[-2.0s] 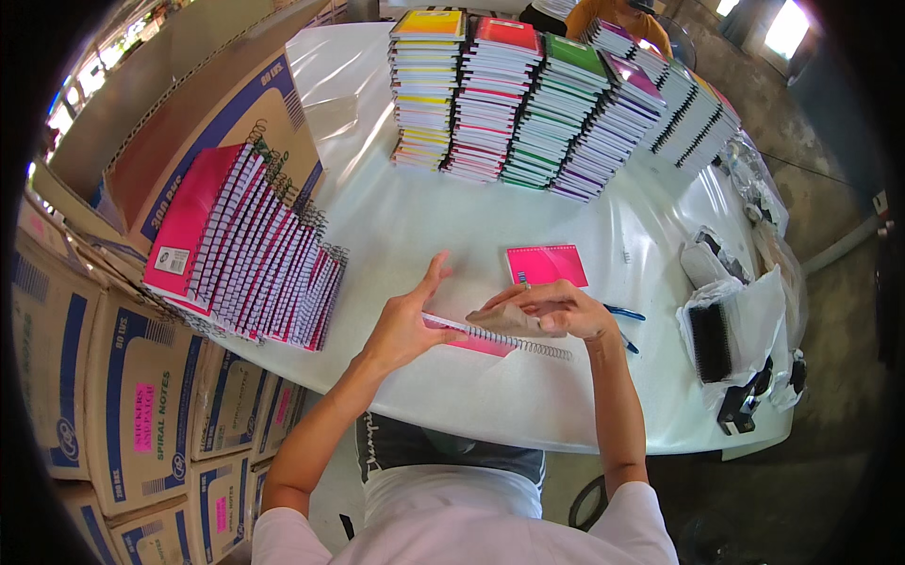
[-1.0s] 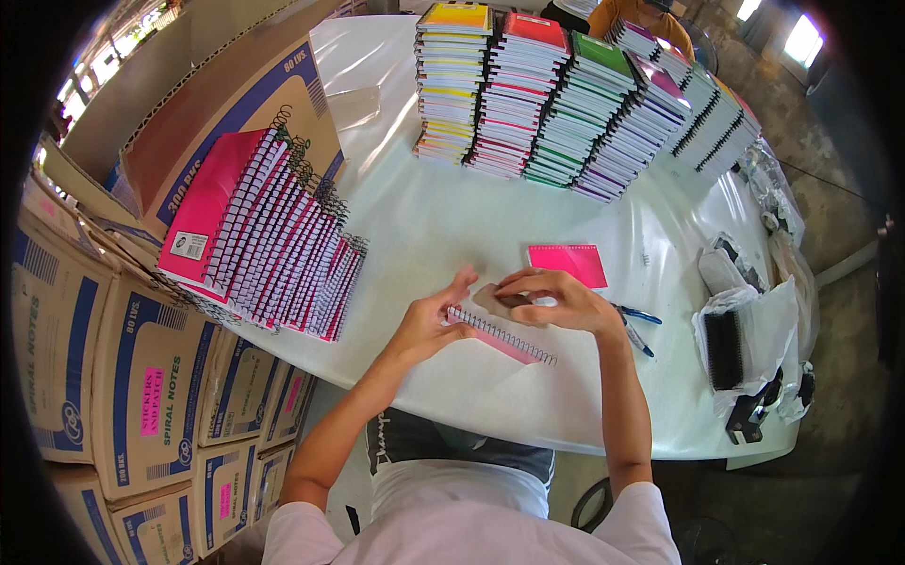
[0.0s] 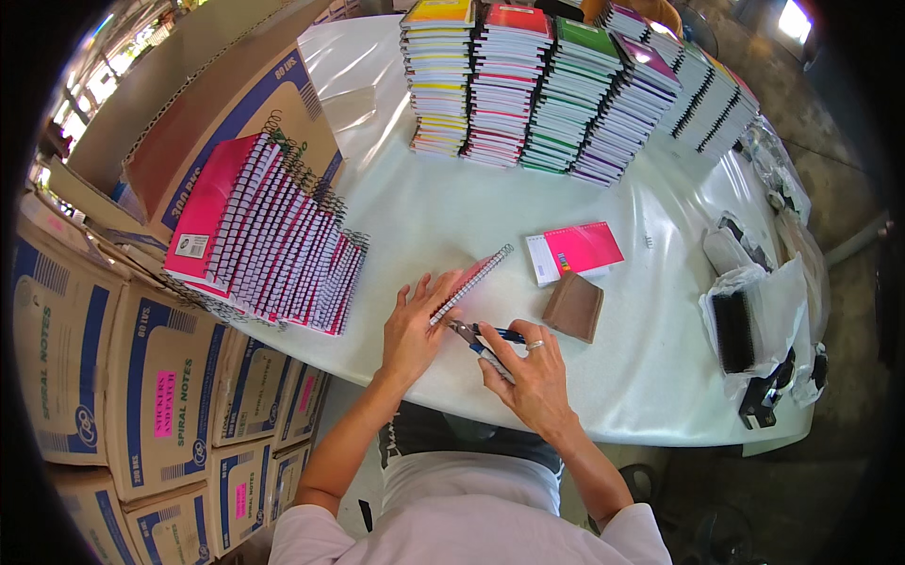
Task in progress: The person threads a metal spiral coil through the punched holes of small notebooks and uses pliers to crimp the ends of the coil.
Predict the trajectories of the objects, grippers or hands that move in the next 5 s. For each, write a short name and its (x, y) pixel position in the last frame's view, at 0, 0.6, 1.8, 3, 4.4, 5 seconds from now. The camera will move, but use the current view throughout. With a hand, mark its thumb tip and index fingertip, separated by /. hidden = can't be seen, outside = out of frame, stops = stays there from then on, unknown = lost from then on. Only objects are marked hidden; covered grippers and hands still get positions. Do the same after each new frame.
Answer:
small pink notebook: (462, 285) (460, 268) (227, 184) (203, 204) stops
blue-handled pliers: (485, 343) (478, 340) (643, 304) stops
metal spiral coil: (470, 284) (468, 269) (233, 230) (232, 208) stops
left hand: (458, 311)/(452, 271) (453, 301)/(450, 256) (162, 252)/(161, 192) (503, 276)/(512, 229) stops
right hand: (487, 365)/(484, 327) (480, 362)/(474, 326) (274, 187)/(213, 168) (555, 267)/(551, 244) (546, 274)/(529, 263) (552, 273)/(533, 266)

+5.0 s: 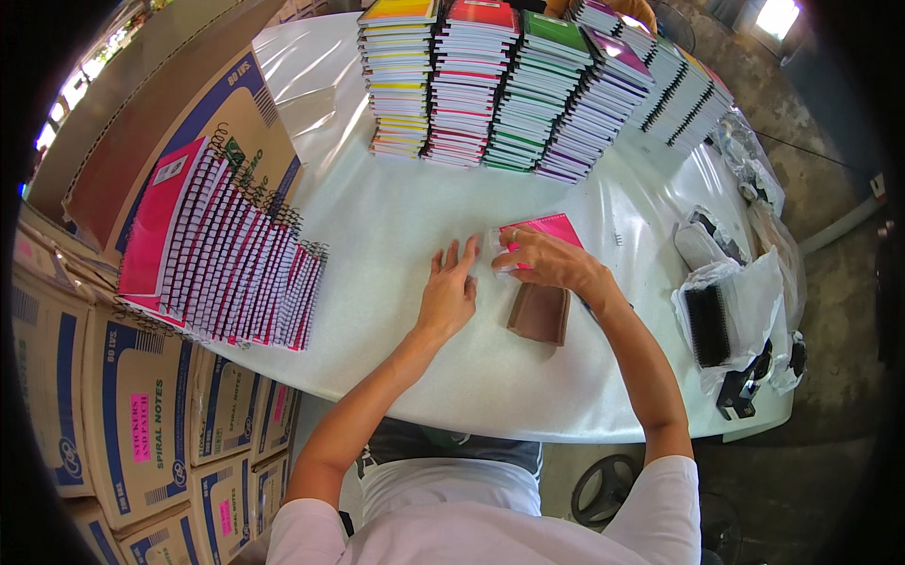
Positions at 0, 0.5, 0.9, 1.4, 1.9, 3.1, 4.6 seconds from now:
small pink notebook: (537, 243) (538, 242) (537, 242) (537, 241) (538, 235) (512, 243) (466, 363)
right hand: (518, 276)/(499, 269) (517, 275)/(497, 264) (519, 276)/(498, 268) (517, 274)/(500, 269) (516, 280)/(506, 267) (518, 272)/(505, 237) (676, 313)/(677, 302)

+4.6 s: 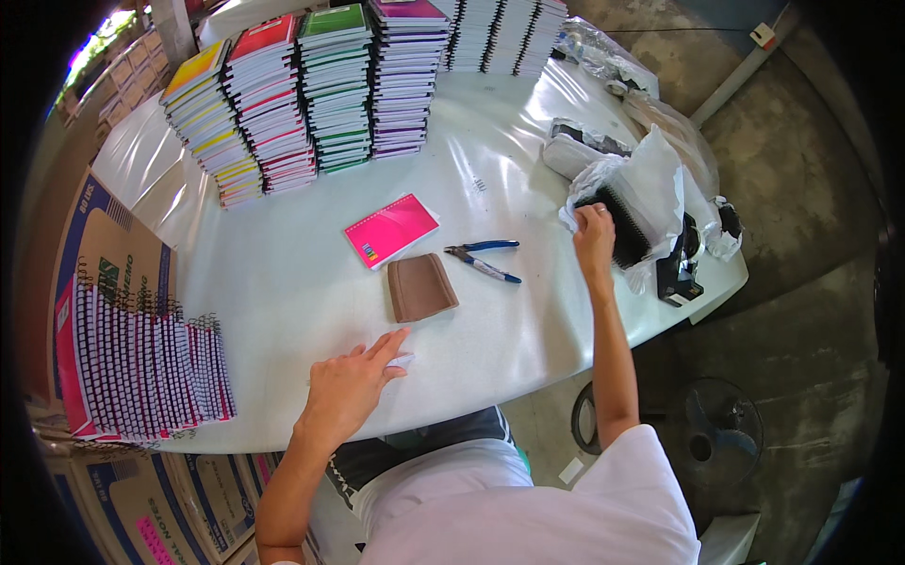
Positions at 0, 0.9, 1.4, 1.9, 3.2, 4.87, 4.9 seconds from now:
small pink notebook: (371, 367) (372, 360) (369, 362) (363, 370) (363, 348) (350, 357) (347, 359)
brown rubbing pad: (421, 287) (421, 287) (421, 287) (422, 287) (371, 317) (389, 293) (389, 293)
blue-handled pliers: (481, 257) (481, 257) (481, 257) (481, 257) (481, 257) (379, 347) (364, 354)
metal spiral coil: hidden (456, 329) (455, 338) (449, 347) (406, 333) (346, 349) (344, 350)
left hand: (402, 374)/(399, 328) (402, 361)/(397, 317) (407, 362)/(398, 318) (403, 368)/(386, 307) (363, 352)/(294, 287) (342, 363)/(303, 309) (342, 364)/(303, 309)
right hand: (573, 228)/(569, 218) (433, 344)/(418, 332) (433, 352)/(424, 339) (443, 317)/(423, 298) (404, 314)/(379, 315) (388, 347)/(374, 326) (380, 349)/(364, 333)

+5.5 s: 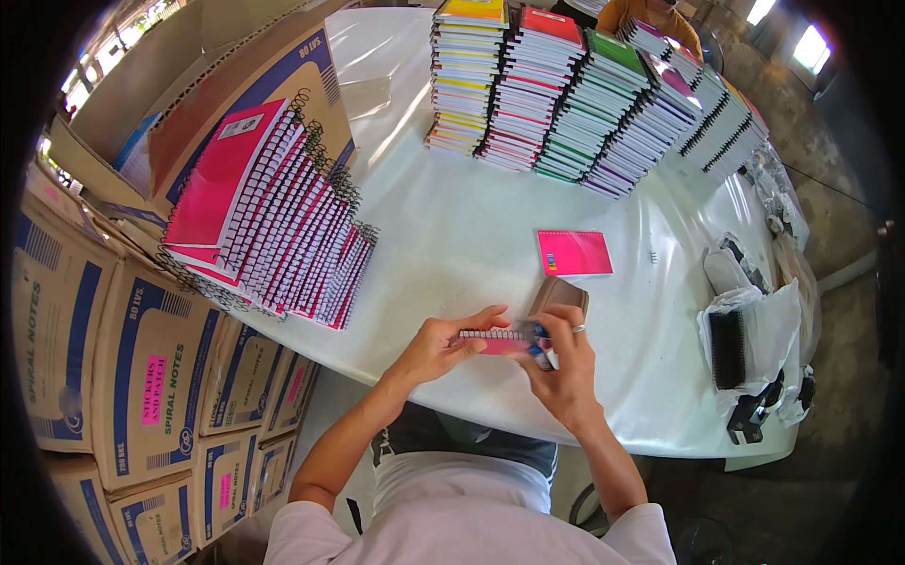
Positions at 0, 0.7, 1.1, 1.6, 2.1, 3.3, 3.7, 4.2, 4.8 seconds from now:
small pink notebook: (495, 342) (512, 339) (509, 325) (492, 297) (357, 203) (212, 174) stops
small pink notebook: (573, 253) (573, 253) (573, 253) (573, 253) (573, 253) (566, 247) (515, 358) (506, 364) (519, 360)
blue-handled pliers: (534, 345) (517, 370) (505, 367) (500, 368) (603, 307) (619, 315) stops
metal spiral coil: (493, 333) (512, 326) (506, 321) (496, 302) (393, 226) (245, 179) stops
left hand: (486, 349)/(490, 290) (492, 343)/(497, 300) (478, 346)/(497, 299) (460, 337)/(485, 283) (329, 287)/(373, 209) (492, 304)/(466, 228) (498, 363)/(488, 295) (521, 370)/(508, 288) (537, 377)/(558, 337)
right hand: (521, 342)/(539, 323) (497, 400)/(534, 346) (485, 397)/(524, 346) (481, 393)/(515, 347) (589, 320)/(604, 306) (573, 267)/(584, 247) (522, 368)/(541, 353) (512, 374)/(528, 358) (713, 329)/(717, 329)

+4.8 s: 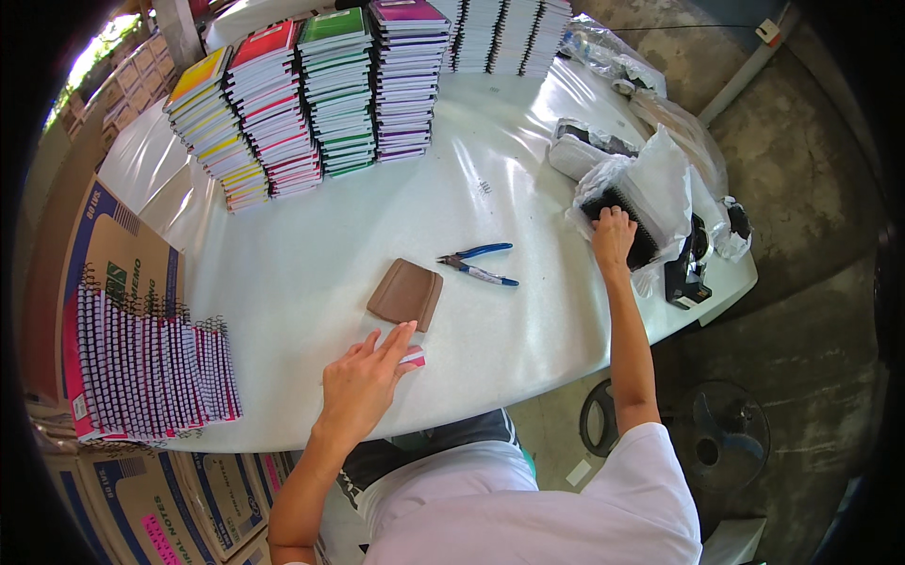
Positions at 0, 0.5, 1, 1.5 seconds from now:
right hand: (599, 218)/(603, 215) (575, 221)/(567, 209) (451, 347)/(436, 332) (450, 344)/(437, 333)

